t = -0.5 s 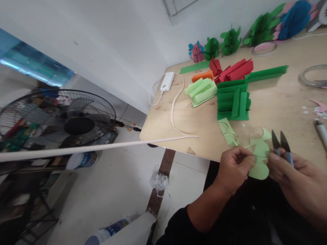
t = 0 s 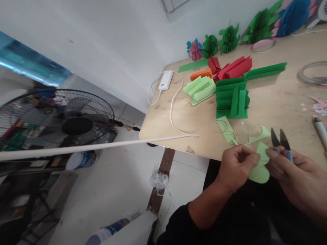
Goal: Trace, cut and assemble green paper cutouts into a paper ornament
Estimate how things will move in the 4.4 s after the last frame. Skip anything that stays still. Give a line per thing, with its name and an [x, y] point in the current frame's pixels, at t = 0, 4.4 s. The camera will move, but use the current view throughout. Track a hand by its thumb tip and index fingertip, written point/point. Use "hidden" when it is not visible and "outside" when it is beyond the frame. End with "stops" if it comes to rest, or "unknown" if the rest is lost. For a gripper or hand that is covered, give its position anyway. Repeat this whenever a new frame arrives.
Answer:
light green lobed paper cutout: [260, 163] [251, 145]
left hand: [267, 153]/[257, 161] [253, 147]/[246, 155]
right hand: [264, 155]/[270, 158] [260, 159]/[263, 160]

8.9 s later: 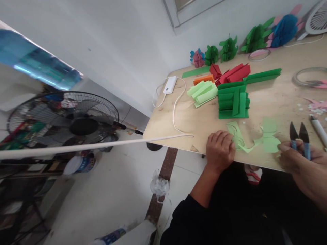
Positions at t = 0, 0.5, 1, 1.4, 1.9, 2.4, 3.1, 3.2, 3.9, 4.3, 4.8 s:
blue-handled snips: [300, 141] [299, 141] [297, 142] [299, 142] [311, 139] [308, 142] [292, 146] [290, 148] [286, 154] [281, 161] [282, 163]
light green lobed paper cutout: [270, 135] [269, 136] [268, 137] [269, 136] [279, 135] [276, 137] [264, 145] [263, 146] [262, 152] [266, 156] [269, 158]
left hand: [233, 144]/[233, 137] [235, 145]/[235, 139] [234, 145]/[234, 139] [241, 151]/[236, 139] [252, 148]/[248, 140] [259, 148]/[257, 141] [259, 146]/[257, 151] [259, 147]/[256, 152] [257, 147]/[252, 153] [260, 151]/[255, 154] [265, 154]/[258, 157]
right hand: [278, 146]/[284, 151] [277, 147]/[279, 149] [278, 147]/[279, 152] [279, 147]/[280, 150] [287, 150]/[298, 152] [285, 149]/[295, 153] [273, 157]/[274, 157] [272, 156]/[272, 159] [288, 152]/[285, 165] [283, 160]/[282, 174] [280, 164]/[278, 173]

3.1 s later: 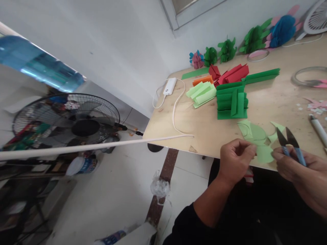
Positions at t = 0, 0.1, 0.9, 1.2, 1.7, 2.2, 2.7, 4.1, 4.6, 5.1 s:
blue-handled snips: [290, 146] [288, 148] [285, 154] [279, 161] [280, 163] [280, 163] [279, 165] hidden hidden [277, 163]
light green lobed paper cutout: [262, 145] [261, 146] [259, 152] [263, 156] [267, 158] [266, 161] [263, 161] [263, 163] [261, 164] [260, 161]
left hand: [257, 146]/[255, 151] [257, 147]/[253, 152] [254, 147]/[250, 153] [258, 151]/[253, 155] [262, 154]/[256, 157] [262, 157]/[255, 158] [261, 157]/[255, 160] [261, 157]/[254, 160] [259, 159]/[252, 161] [257, 157]/[250, 158]
right hand: [272, 157]/[273, 158] [270, 156]/[271, 159] [287, 152]/[284, 166] [281, 161]/[281, 174] [278, 164]/[277, 174] [278, 164]/[273, 168] [276, 165]/[276, 174] unknown

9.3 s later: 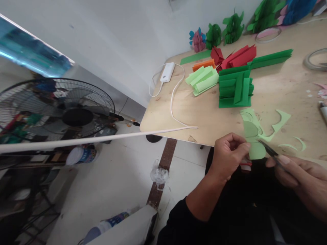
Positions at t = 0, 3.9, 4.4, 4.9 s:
blue-handled snips: [273, 154] hidden hidden [305, 132]
light green lobed paper cutout: [254, 141] hidden hidden [270, 131]
left hand: [254, 144]/[247, 147] [217, 92]/[220, 84] [207, 87]/[205, 85] [207, 111]/[207, 113]

